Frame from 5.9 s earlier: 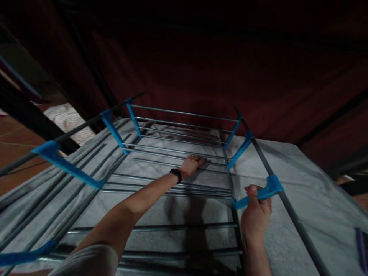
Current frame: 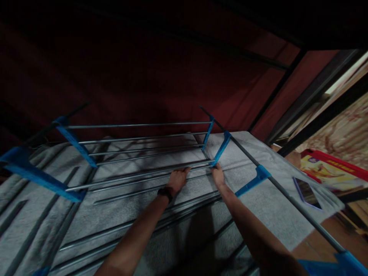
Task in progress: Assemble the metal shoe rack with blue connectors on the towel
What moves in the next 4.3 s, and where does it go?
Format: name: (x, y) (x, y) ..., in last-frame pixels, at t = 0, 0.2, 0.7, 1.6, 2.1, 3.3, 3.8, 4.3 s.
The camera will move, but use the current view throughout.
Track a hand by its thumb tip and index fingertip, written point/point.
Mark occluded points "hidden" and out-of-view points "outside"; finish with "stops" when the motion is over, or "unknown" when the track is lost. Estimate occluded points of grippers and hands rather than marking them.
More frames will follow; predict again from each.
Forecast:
metal shoe rack frame with blue connectors: (154, 153) (151, 154) (160, 156) (162, 155) (162, 156) (157, 161) stops
gray metal rod: (149, 176) (149, 177) (163, 180) (167, 177) stops
left hand: (182, 178)/(190, 170) (183, 178)/(190, 170) (160, 195)/(165, 186) (79, 208)/(84, 201) (82, 209)/(86, 200) (130, 228)/(131, 207) (142, 252)/(138, 229) (143, 247)/(153, 235)
right hand: (212, 169)/(210, 163) (213, 172)/(213, 166) (177, 191)/(166, 181) (119, 191)/(115, 193) (119, 194)/(117, 194) (126, 197)/(119, 195) (149, 225)/(142, 228) (165, 234)/(157, 231)

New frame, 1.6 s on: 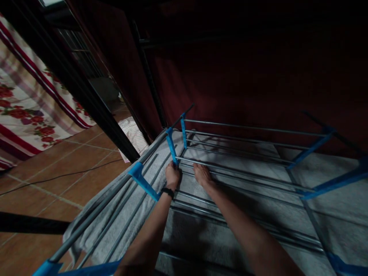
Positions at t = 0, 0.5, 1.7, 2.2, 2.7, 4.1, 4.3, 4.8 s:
left hand: (175, 167)/(178, 164) (176, 169)/(178, 165) (201, 198)/(204, 184) (204, 221)/(203, 202) (206, 219)/(214, 216) (180, 171)/(183, 164) stops
right hand: (195, 168)/(192, 168) (195, 170)/(193, 170) (199, 174)/(194, 171) (211, 206)/(205, 204) (223, 223)/(216, 216) (194, 169)/(192, 168) stops

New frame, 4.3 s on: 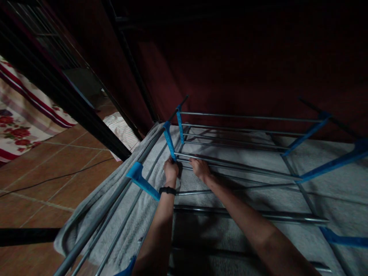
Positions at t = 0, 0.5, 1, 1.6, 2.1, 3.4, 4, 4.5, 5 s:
gray metal rod: (235, 172) (236, 172) (236, 172) (236, 173) (236, 173) (236, 173) (228, 169) (227, 171) (222, 169)
left hand: (175, 165)/(178, 160) (175, 166)/(178, 161) (177, 163)/(177, 158) (177, 163)/(177, 158) (177, 163)/(177, 159) (177, 163)/(178, 158) (177, 161)/(176, 156) (251, 172)/(255, 166) (270, 171)/(275, 171)
right hand: (190, 163)/(188, 162) (190, 164)/(188, 162) (191, 165)/(188, 165) (191, 164)/(188, 163) (191, 164)/(189, 165) (183, 162)/(181, 163) (190, 167)/(186, 162) (308, 191)/(307, 180) (308, 176)/(303, 167)

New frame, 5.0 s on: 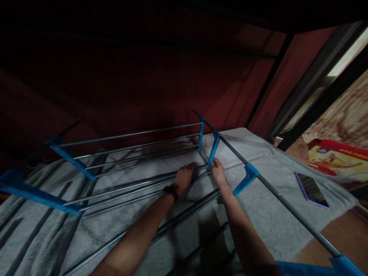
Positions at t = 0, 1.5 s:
left hand: (189, 173)/(194, 170) (203, 165)/(208, 157)

